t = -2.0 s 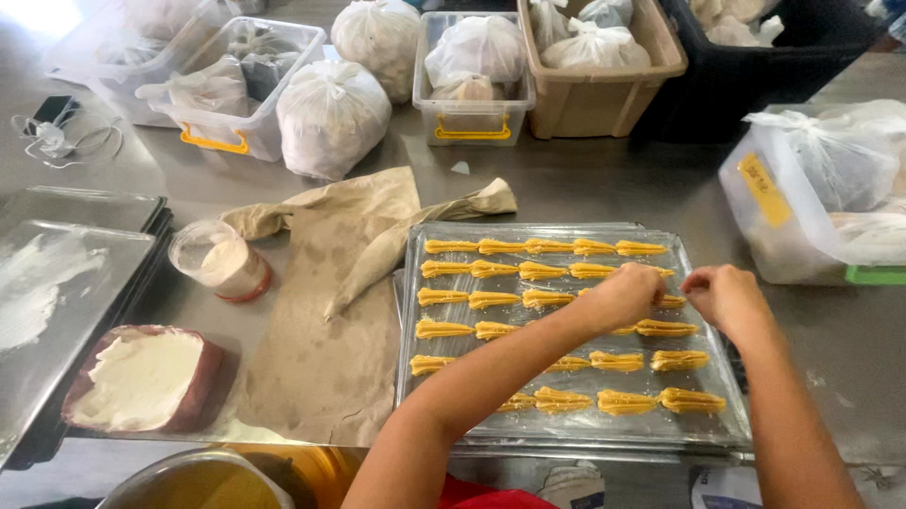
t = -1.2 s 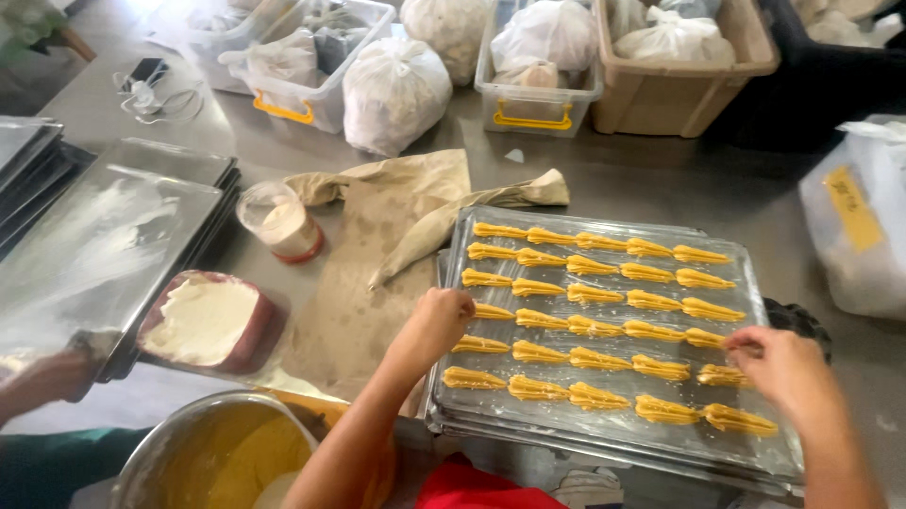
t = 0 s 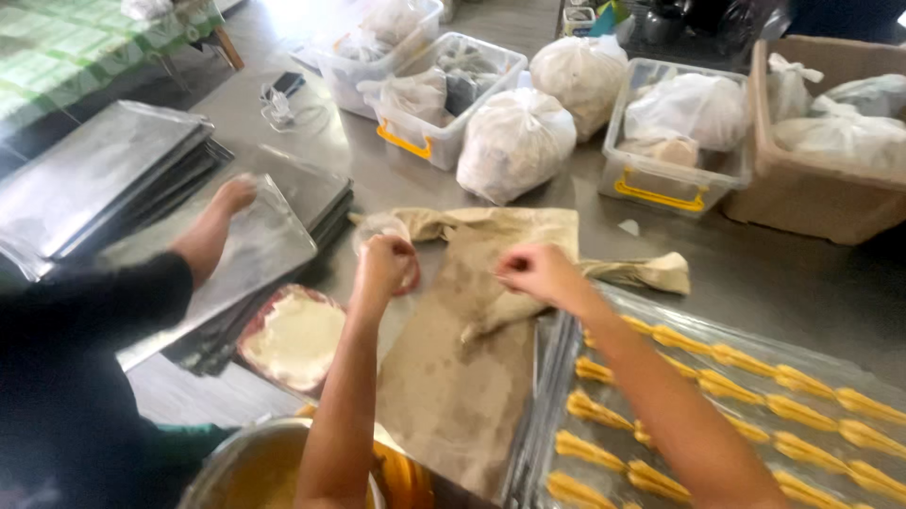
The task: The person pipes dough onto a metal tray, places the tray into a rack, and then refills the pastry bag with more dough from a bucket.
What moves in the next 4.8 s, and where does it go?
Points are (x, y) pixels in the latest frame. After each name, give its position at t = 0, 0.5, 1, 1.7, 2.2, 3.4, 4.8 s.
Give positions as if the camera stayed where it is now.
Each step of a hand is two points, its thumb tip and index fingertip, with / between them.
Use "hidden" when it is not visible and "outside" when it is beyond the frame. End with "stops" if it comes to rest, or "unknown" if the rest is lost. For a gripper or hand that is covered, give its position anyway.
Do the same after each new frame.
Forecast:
metal tray filled with seeded piped dough: (743, 424) (743, 424) (743, 424) (743, 424) (743, 424) (743, 424) (667, 473)
left hand: (406, 260)/(412, 253) (380, 217)/(373, 224) (381, 241)/(382, 225) (665, 472)/(668, 448) outside (502, 483)/(502, 474) outside
right hand: (499, 279)/(498, 275) (376, 225)/(381, 224) (511, 305)/(508, 280) outside outside outside outside

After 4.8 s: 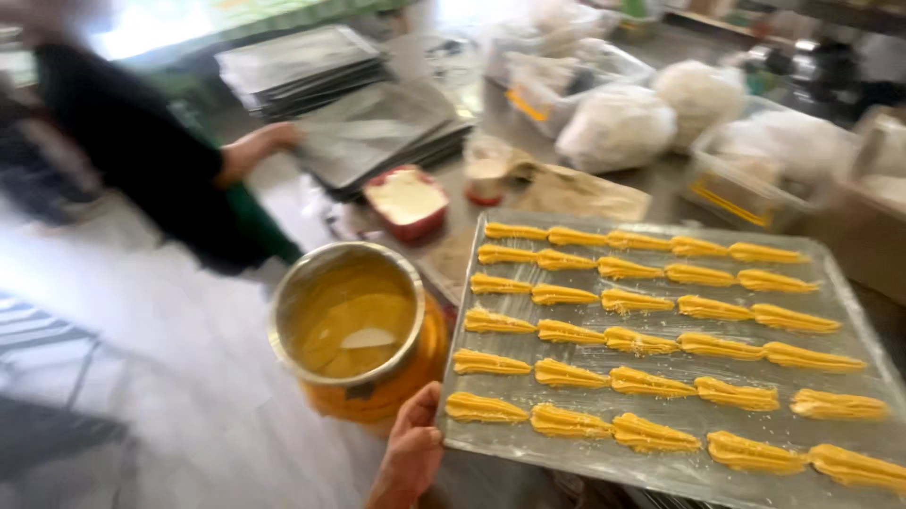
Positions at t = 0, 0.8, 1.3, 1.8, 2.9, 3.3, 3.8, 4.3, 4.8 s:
metal tray filled with seeded piped dough: (658, 346) (104, 335) outside outside outside outside outside outside outside
left hand: (436, 433)/(450, 401) outside outside outside outside outside outside outside outside

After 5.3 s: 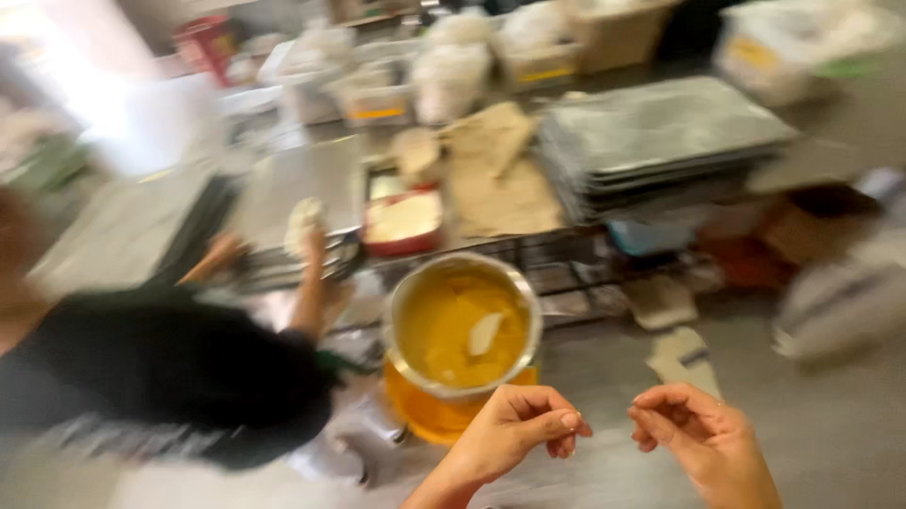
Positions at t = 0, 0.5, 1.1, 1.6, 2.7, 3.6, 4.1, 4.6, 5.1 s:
cloth pastry bag: (510, 141) (510, 141) (510, 141) (530, 125) outside (640, 31) (643, 9) (621, 49) (619, 66)
left hand: (571, 415)/(578, 431) (651, 236)/(646, 210) (590, 108)/(586, 103) (532, 123)/(528, 125) (514, 19)/(511, 17) (615, 67)/(603, 52) (626, 38)/(615, 22) (602, 80)/(593, 70) (596, 98)/(587, 89)
right hand: (647, 420)/(646, 407) (848, 407)/(833, 401) (796, 214)/(785, 215) (711, 183)/(705, 187) (518, 70)/(521, 44) outside/(661, 14) outside (640, 7)/(646, 38) (631, 25)/(636, 52)

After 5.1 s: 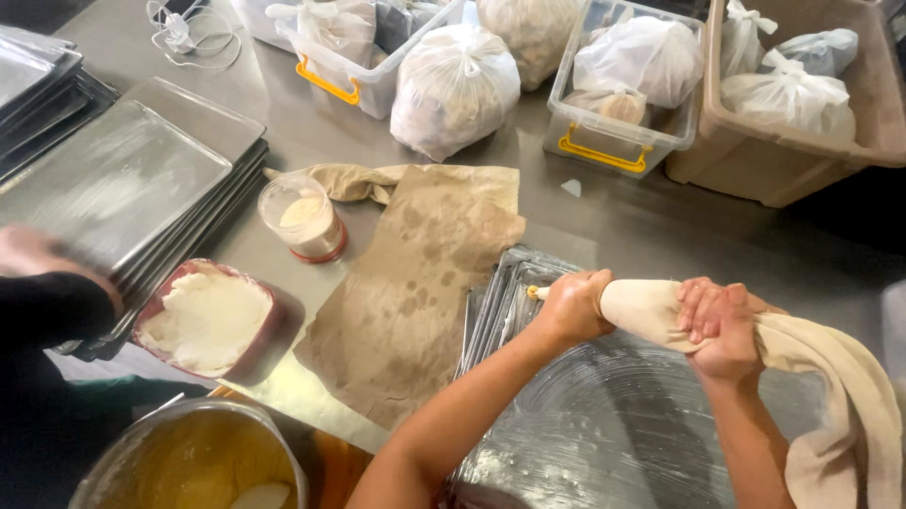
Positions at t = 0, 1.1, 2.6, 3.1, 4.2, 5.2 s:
cloth pastry bag: (677, 314) (761, 340) outside outside (690, 341) (727, 361)
left hand: (614, 311)/(608, 291) (690, 347)/(686, 319) (838, 403)/(828, 377) (871, 434)/(867, 405) (641, 342)/(624, 319) (680, 369)/(668, 344)
right hand: (743, 294)/(715, 337) (853, 335)/(811, 371) outside outside (739, 340)/(726, 374) (808, 368)/(775, 401)

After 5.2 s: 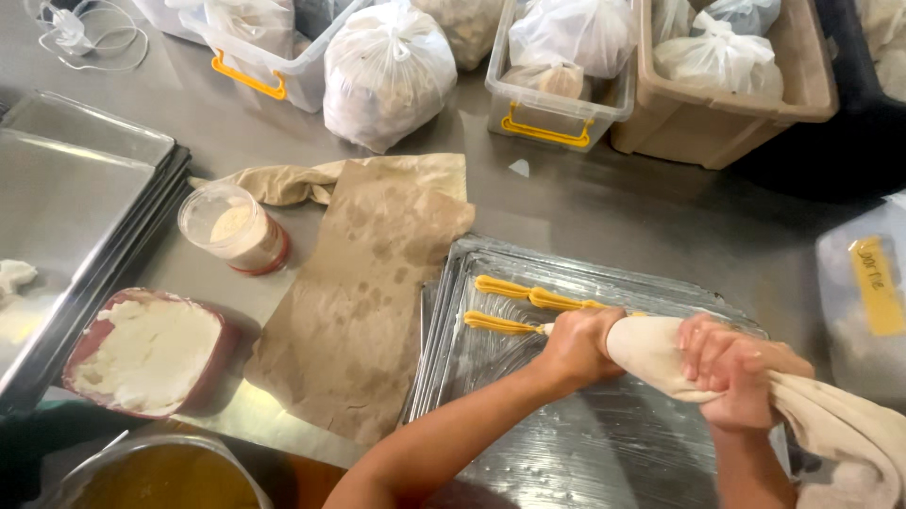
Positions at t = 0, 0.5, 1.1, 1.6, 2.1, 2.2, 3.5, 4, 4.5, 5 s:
cloth pastry bag: (677, 358) (710, 363) (772, 393) (852, 414) (800, 401) (819, 407) (875, 464) (604, 378) (624, 381) (674, 406)
left hand: (636, 356)/(622, 331) (678, 363)/(662, 338) (723, 389)/(711, 362) (807, 413)/(792, 374) (750, 398)/(736, 367) (771, 402)/(758, 373) (828, 457)/(821, 412) (586, 376)/(566, 349) (612, 384)/(597, 355) (652, 407)/(635, 379)
right hand: (754, 358)/(725, 389) (782, 354)/(756, 393) (871, 395)/(824, 419) outside (885, 389)/(848, 426) outside/(866, 429) outside (676, 395)/(655, 420) (678, 388)/(670, 419) (742, 418)/(722, 447)

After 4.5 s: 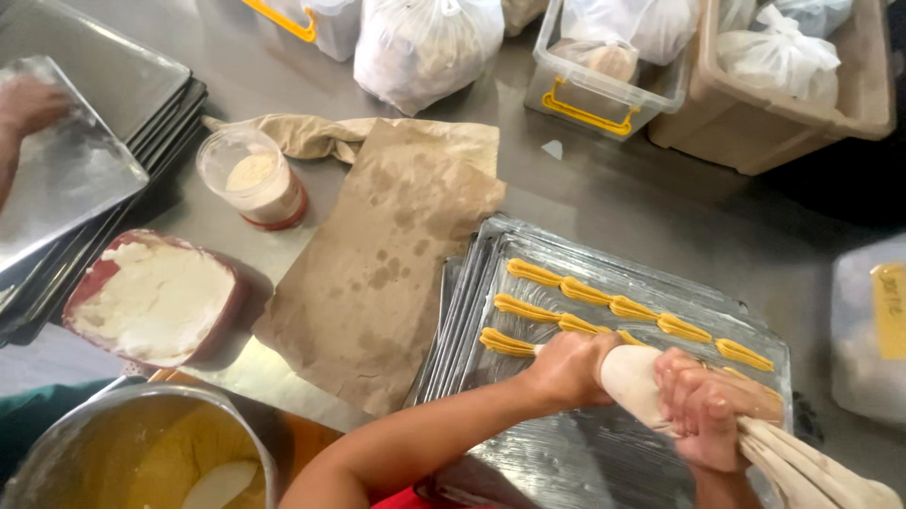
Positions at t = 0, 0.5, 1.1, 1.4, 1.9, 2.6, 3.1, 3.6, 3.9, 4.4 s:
cloth pastry bag: (651, 387) (697, 419) (753, 454) (794, 472) (863, 506) (873, 505) outside outside outside (598, 451)
left hand: (631, 388)/(619, 357) (667, 415)/(653, 386) (720, 449)/(707, 418) (759, 470)/(750, 436) (819, 498)/(801, 458) (833, 506)/(824, 465) outside/(846, 481) outside outside/(738, 501) (593, 451)/(575, 423)
right hand: (724, 403)/(702, 433) (783, 442)/(748, 467) (869, 490)/(813, 508) outside outside outside outside outside outside (623, 482)/(627, 498)

